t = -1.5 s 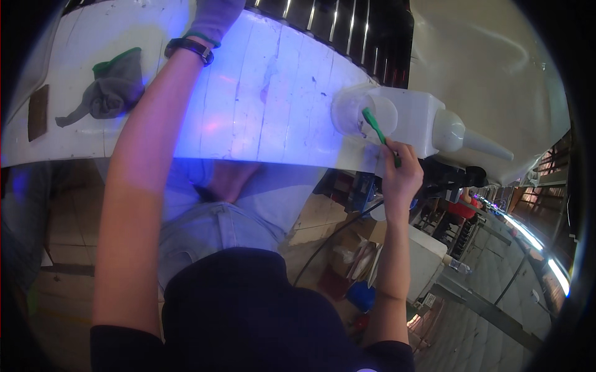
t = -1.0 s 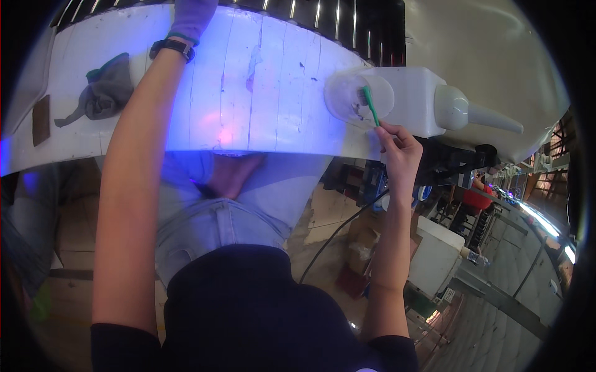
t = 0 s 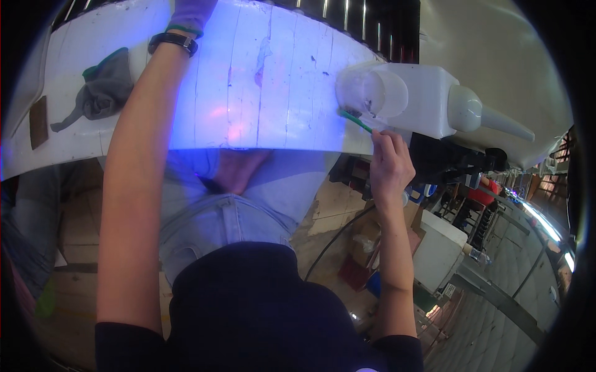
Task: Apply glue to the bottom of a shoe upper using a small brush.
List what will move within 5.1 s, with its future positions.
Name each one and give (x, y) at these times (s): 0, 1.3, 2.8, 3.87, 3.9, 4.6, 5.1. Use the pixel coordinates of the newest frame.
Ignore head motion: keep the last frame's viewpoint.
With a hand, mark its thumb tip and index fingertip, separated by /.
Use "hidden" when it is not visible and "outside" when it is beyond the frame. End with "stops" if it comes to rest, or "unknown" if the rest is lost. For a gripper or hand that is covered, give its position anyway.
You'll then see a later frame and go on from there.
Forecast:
green toothbrush-style glue brush: (366, 127) (352, 134) (377, 117) (347, 127) (349, 128) (350, 128) (377, 121)
right hand: (378, 139)/(376, 134) (360, 145)/(364, 142) (382, 129)/(386, 125) (340, 142)/(344, 135) (344, 143)/(348, 137) (354, 143)/(360, 139) (378, 136)/(385, 131)

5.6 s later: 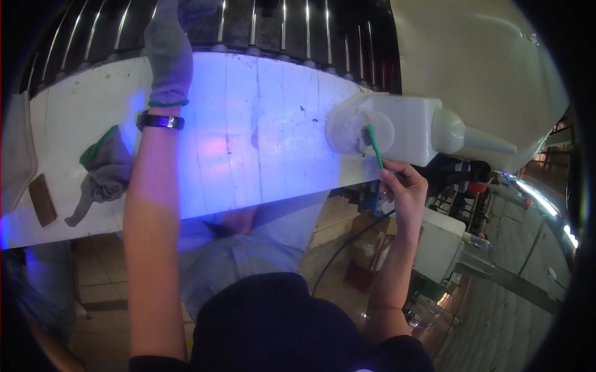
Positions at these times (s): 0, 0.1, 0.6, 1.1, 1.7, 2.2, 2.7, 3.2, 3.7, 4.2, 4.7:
green toothbrush-style glue brush: (378, 156) (372, 150) (367, 136) (359, 102) (351, 121) (367, 106) (378, 103) (389, 105) (369, 99) (356, 100) (368, 139)
left hand: outside outside outside outside outside outside outside outside (146, 4)/outside outside outside
right hand: (379, 172)/(379, 165) (379, 165)/(381, 155) (399, 144)/(385, 138) (387, 110)/(379, 109) (378, 128)/(373, 123) (389, 105)/(388, 102) (392, 105)/(384, 99) (394, 103)/(386, 99) (384, 103)/(375, 99) (377, 110)/(371, 111) (373, 149)/(372, 145)

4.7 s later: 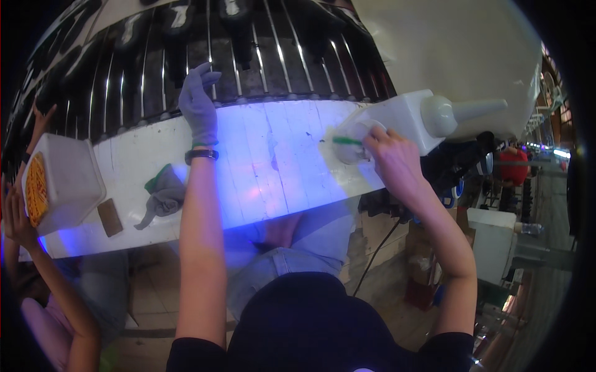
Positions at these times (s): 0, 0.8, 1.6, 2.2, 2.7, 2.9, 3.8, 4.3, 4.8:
green toothbrush-style glue brush: (359, 142) (348, 161) (347, 175) (358, 180) (366, 181) (348, 183) (338, 169) stops
left hand: (192, 73)/(210, 65) (206, 75)/(216, 69) (212, 80)/(222, 78) (205, 76)/(215, 77) (210, 75)/(220, 78) (214, 77)/(223, 82) (221, 85)/(227, 89) stops
right hand: (374, 152)/(373, 149) (362, 161)/(360, 161) (346, 187)/(346, 180) (357, 189)/(359, 188) (361, 189)/(364, 186) (337, 189)/(342, 185) (379, 147)/(385, 145) (382, 144)/(385, 145) (383, 150)/(387, 150)

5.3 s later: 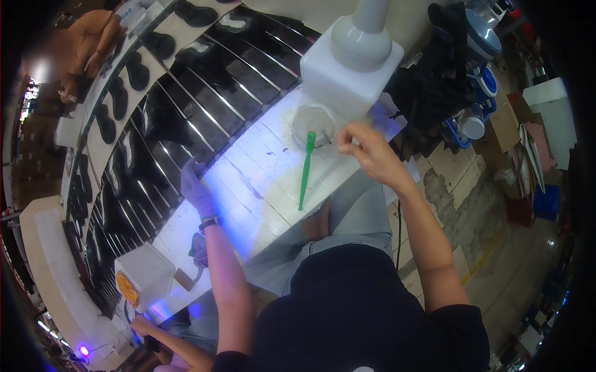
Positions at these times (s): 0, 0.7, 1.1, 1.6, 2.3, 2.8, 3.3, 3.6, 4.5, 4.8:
left hand: (184, 168)/(196, 158) (186, 167)/(197, 157) (185, 168)/(197, 157) (187, 167)/(197, 157) (186, 166)/(197, 156) (184, 168)/(196, 156) (187, 167)/(197, 157) (189, 170)/(197, 160) (181, 138)/(194, 121) (177, 140)/(193, 122)
right hand: (344, 148)/(347, 145) (349, 130)/(350, 128) (352, 132)/(350, 128) (352, 129)/(354, 125) (352, 128)/(354, 125) (355, 126)/(351, 122) (347, 153)/(347, 152) (352, 160)/(352, 159) (310, 84)/(311, 85) (308, 84)/(308, 84)

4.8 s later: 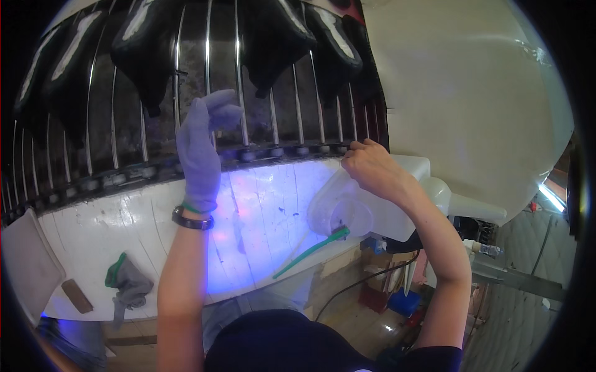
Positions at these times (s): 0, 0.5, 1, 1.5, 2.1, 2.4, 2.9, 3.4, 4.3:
right hand: (358, 170)/(356, 170) (375, 155)/(366, 148) (369, 164)/(365, 159) (367, 150)/(369, 150) (369, 190)/(361, 188) (370, 190)/(360, 189) (371, 187)/(360, 186) (367, 187)/(361, 184) (364, 180)/(361, 176)

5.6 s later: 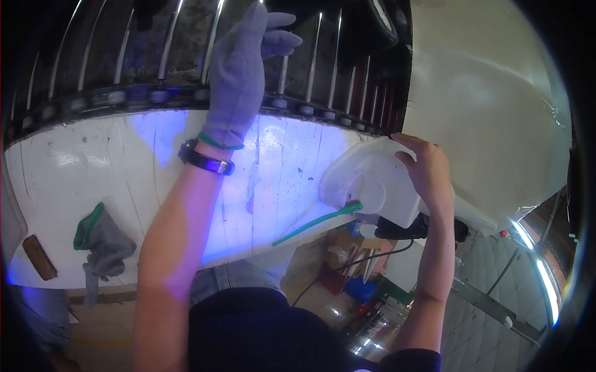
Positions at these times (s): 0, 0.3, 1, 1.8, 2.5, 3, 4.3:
right hand: (397, 157)/(393, 138) (387, 179)/(390, 157) (385, 168)/(385, 161) (431, 158)/(426, 153) (410, 140)/(413, 149) stops

